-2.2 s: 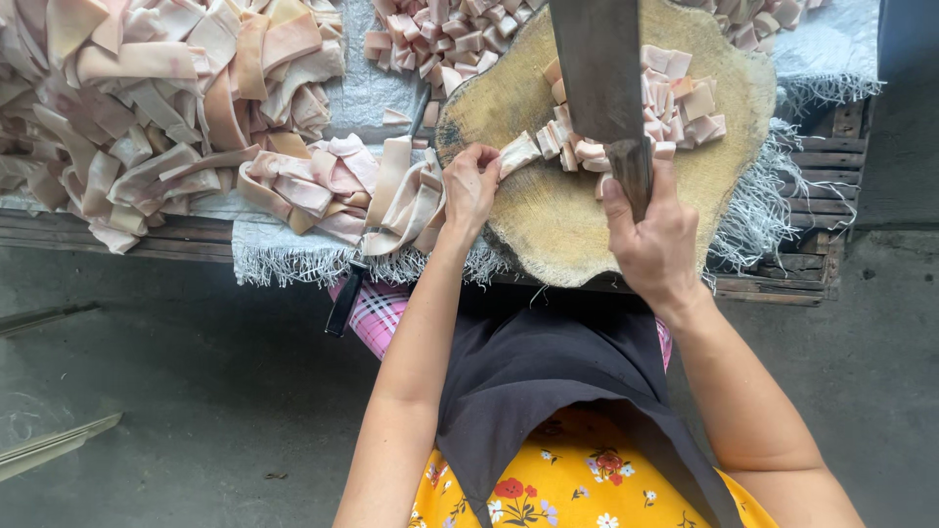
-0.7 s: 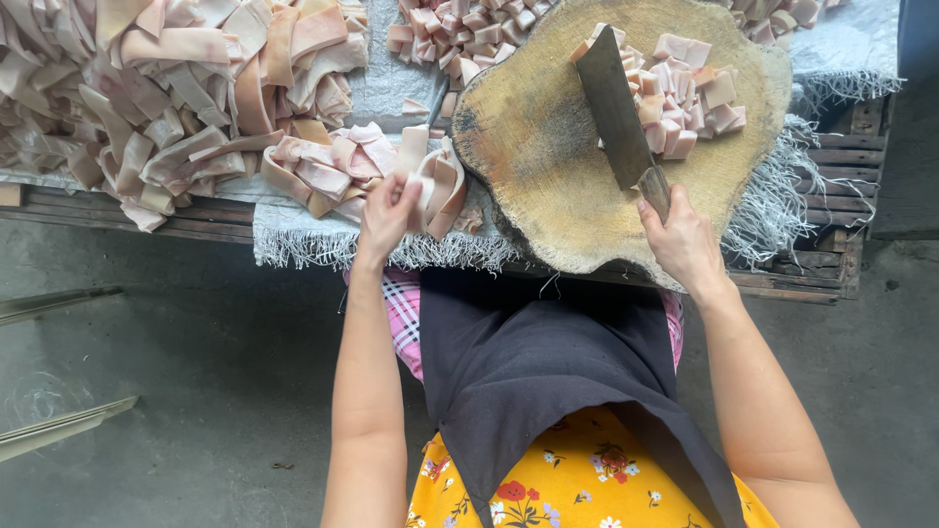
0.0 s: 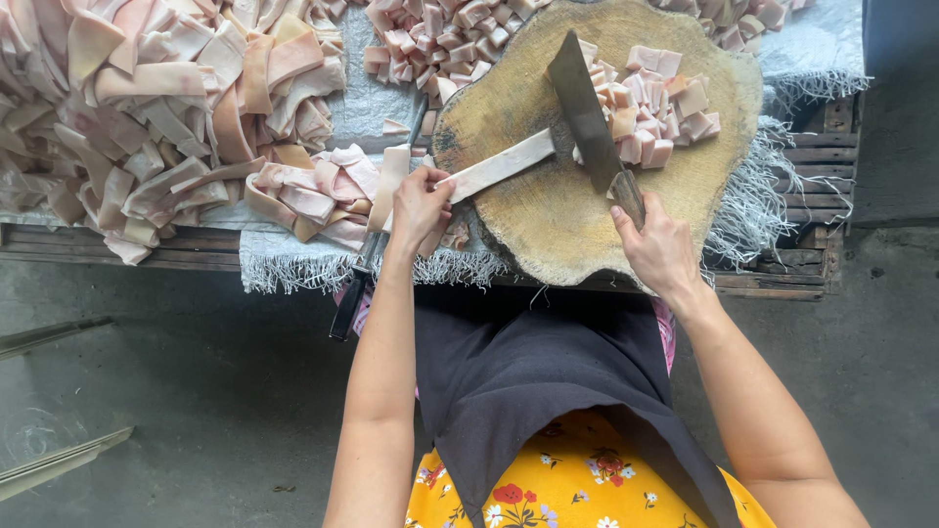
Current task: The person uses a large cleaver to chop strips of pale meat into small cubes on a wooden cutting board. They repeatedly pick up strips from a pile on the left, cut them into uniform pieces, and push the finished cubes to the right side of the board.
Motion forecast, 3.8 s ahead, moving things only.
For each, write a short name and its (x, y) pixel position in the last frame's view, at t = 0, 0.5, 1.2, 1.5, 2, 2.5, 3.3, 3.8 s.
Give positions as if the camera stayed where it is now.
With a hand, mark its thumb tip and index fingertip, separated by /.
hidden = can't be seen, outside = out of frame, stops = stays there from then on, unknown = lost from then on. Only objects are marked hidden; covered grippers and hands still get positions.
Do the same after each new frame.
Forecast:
large steel cleaver: (590, 128) (548, 129) (570, 94) (526, 136) (522, 142) (508, 148) (532, 116) (581, 137)
heap of pale meat cubes: (650, 106) (650, 106) (650, 106) (650, 106) (650, 106) (650, 106) (650, 106) (630, 101)
left hand: (451, 182)/(447, 179) (448, 187)/(448, 181) (465, 179)/(464, 173) (468, 177)/(467, 171) (477, 175)/(477, 170) (482, 176)/(477, 172) (426, 173)/(420, 166) (444, 228)/(429, 216)
right hand: (615, 207)/(635, 198) (580, 205)/(603, 194) (583, 190)/(602, 180) (561, 214)/(580, 207) (556, 217)/(577, 204) (545, 217)/(567, 208) (561, 220)/(581, 210) (605, 212)/(629, 209)

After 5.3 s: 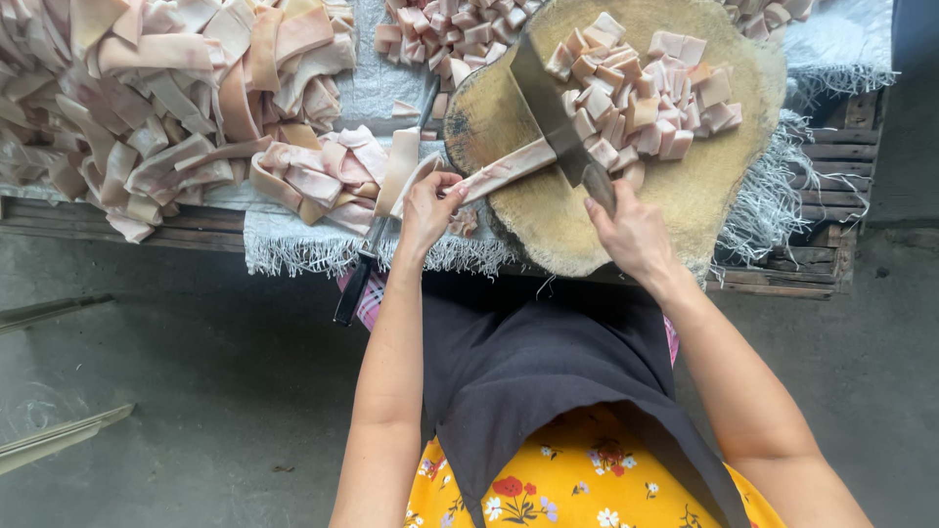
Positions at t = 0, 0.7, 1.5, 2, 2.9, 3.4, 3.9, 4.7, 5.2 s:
large steel cleaver: (555, 122) (590, 91) (554, 98) (561, 100) (506, 142) (507, 155) (593, 134) (583, 134) (552, 103)
long pale meat strip: (502, 170) (511, 169) (521, 166) (525, 166) (519, 168) hidden hidden hidden hidden
long pale meat strip: hidden hidden hidden hidden (419, 196) (425, 181) (424, 191) (534, 166) (514, 167)
left hand: (463, 192)/(457, 181) (478, 188)/(470, 178) (497, 173)/(493, 163) (505, 173)/(501, 166) (512, 184)/(502, 171) (424, 197)/(414, 171) (426, 191)/(425, 184) (508, 175)/(493, 170) (486, 176)/(473, 169)
right hand: (589, 203)/(610, 191) (602, 187)/(621, 181) (573, 195)/(596, 181) (573, 200)/(592, 194) (542, 215)/(565, 203) (558, 243)/(576, 232) (620, 218)/(645, 213) (611, 215)/(634, 212) (569, 200)/(593, 195)

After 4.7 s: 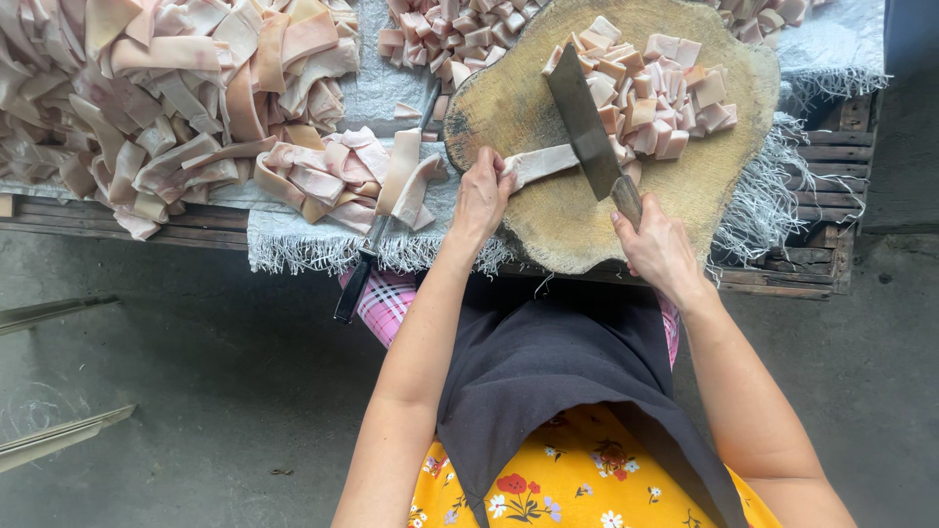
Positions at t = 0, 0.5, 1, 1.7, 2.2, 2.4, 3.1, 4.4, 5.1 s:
large steel cleaver: (587, 132) (556, 101) (571, 96) (521, 143) (522, 123) (502, 146) (488, 150) (608, 62) (521, 129)
long pale meat strip: (537, 164) (517, 165) (514, 168) (514, 171) (512, 177) (502, 181) hidden hidden hidden
long pale meat strip: (418, 188) (418, 188) (418, 188) (418, 188) (418, 188) (418, 188) (412, 189) (513, 160) (506, 169)
left hand: (511, 173)/(497, 167) (490, 174)/(477, 166) (490, 174)/(480, 166) (492, 169)/(488, 163) (484, 170)/(477, 156) (498, 176)/(490, 167) (400, 205)/(388, 193) (481, 173)/(473, 168) (486, 171)/(481, 168)
right hand: (613, 214)/(636, 211) (572, 198)/(595, 193) (577, 192)/(589, 186) (556, 218)/(577, 212) (547, 221)/(568, 212) (541, 223)/(563, 216) (541, 234)/(559, 220) (607, 190)/(624, 175) (557, 206)/(578, 196)

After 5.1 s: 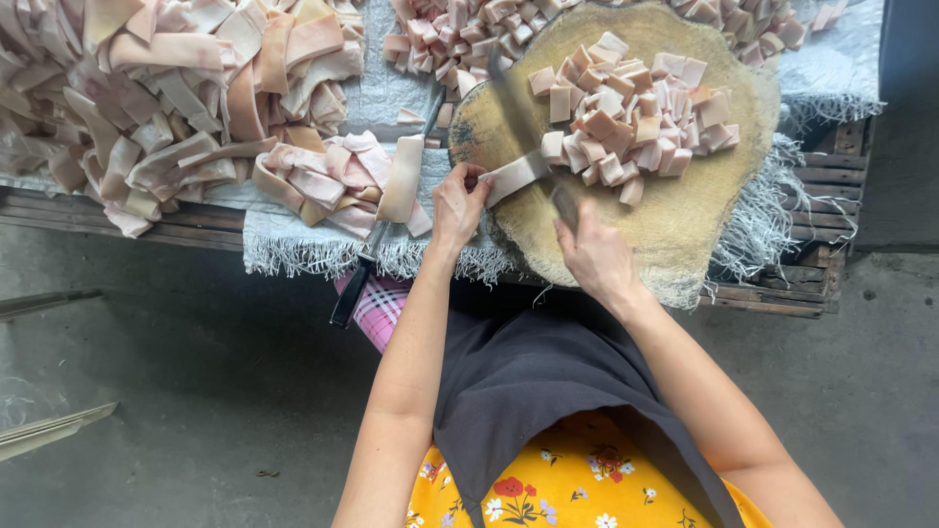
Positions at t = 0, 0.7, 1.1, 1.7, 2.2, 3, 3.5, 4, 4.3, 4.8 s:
large steel cleaver: (525, 139) (533, 146) (514, 134) (559, 117) (584, 144) (591, 141) (580, 116) (544, 130) (608, 74) (595, 86)
wide pale meat strip: (402, 177) (402, 177) (402, 177) (402, 177) (404, 170) (526, 167) (502, 170) stops
left hand: (488, 179)/(482, 175) (496, 176)/(493, 171) (482, 169)/(481, 159) (433, 170)/(413, 147) (412, 199)/(397, 196) (474, 186)/(465, 172) (469, 178)/(457, 168) (467, 181)/(456, 173) (473, 180)/(463, 171) (480, 181)/(472, 173)
right hand: (559, 217)/(579, 207) (568, 225)/(588, 216) (555, 224)/(575, 213) (584, 228)/(601, 218) (612, 223)/(633, 218) (612, 218)/(638, 215) (608, 214)/(626, 202) (577, 209)/(598, 205) (603, 188)/(621, 177) (606, 190)/(623, 187)

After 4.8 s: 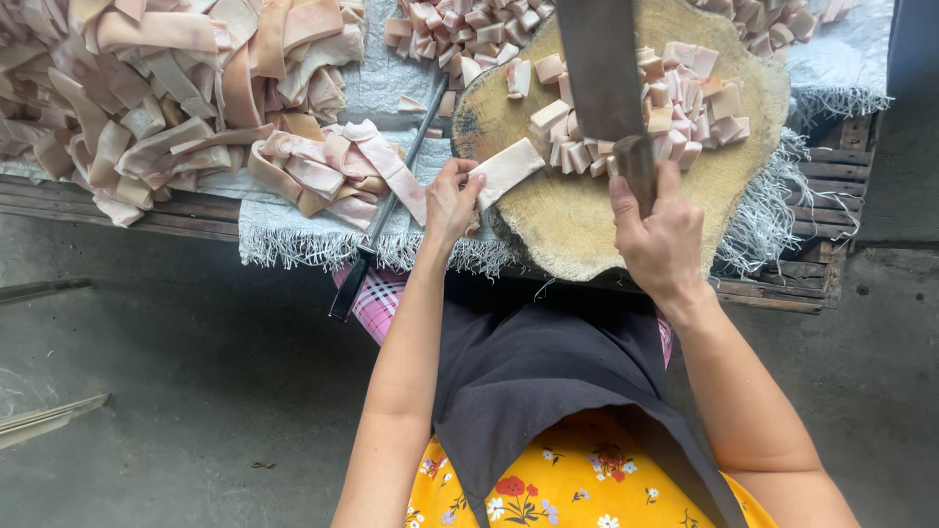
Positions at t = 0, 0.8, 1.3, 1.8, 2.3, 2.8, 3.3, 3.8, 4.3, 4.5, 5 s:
large steel cleaver: (605, 81) (538, 104) (602, 85) (550, 137) (567, 96) (564, 97) (584, 97) (528, 151) (579, 127) (579, 125) (575, 115)
wide pale meat strip: (505, 172) (513, 172) (512, 182) (502, 181) (523, 182) (529, 165) (521, 171) hidden hidden hidden hidden
long pinkish meat strip: (393, 169) (393, 169) (393, 169) (393, 169) (393, 169) (393, 169) (393, 169) (392, 170) (385, 149) (437, 139) (500, 160)
left hand: (481, 176)/(473, 168) (494, 171)/(483, 166) (496, 175)/(488, 172) (487, 174)/(491, 159) (502, 192)/(505, 164) (520, 186)/(502, 142) (515, 182)/(508, 155) (417, 197)/(387, 191) (389, 133)/(393, 125) (425, 139)/(439, 127) (457, 175)/(450, 176)
right hand: (614, 188)/(629, 185) (559, 210)/(582, 202) (595, 205)/(611, 193) (588, 217)/(605, 215) (593, 200)/(609, 194) (584, 209)/(599, 189) (598, 193)/(610, 188) (571, 225)/(592, 210) (605, 209)/(630, 204) (607, 207)/(632, 206) (603, 207)/(625, 196)

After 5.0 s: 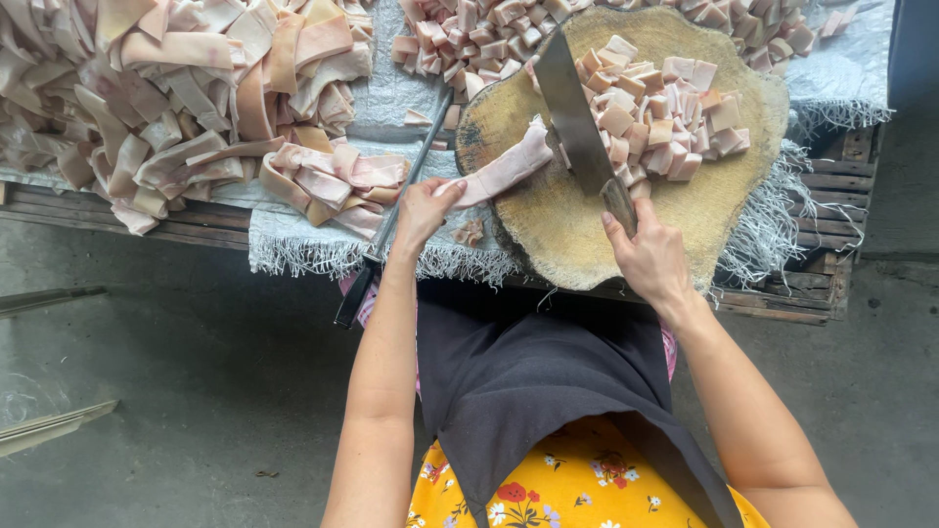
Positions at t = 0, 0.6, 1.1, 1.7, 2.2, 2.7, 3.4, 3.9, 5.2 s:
large steel cleaver: (577, 125) (550, 125) (522, 137) (516, 140) (632, 71) (568, 127) (535, 140) (517, 148) (814, 114)
long pinkish meat strip: (502, 169) (483, 177) (493, 176) (496, 178) (501, 176) (488, 178) (505, 176) (507, 178) hidden
left hand: (462, 184)/(454, 185) (453, 183)/(447, 181) (468, 181)/(460, 177) (477, 182)/(469, 181) (485, 173)/(479, 175) (466, 190)/(464, 182) (490, 179)/(484, 172) (495, 177)/(490, 167) (613, 193)/(569, 138)
right hand: (604, 214)/(626, 204) (586, 203)/(603, 198) (559, 212)/(582, 202) (554, 221)/(575, 215) (611, 179)/(623, 173) (603, 209)/(623, 201) (570, 224)/(592, 216) (555, 220)/(579, 208) (755, 222)/(769, 231)

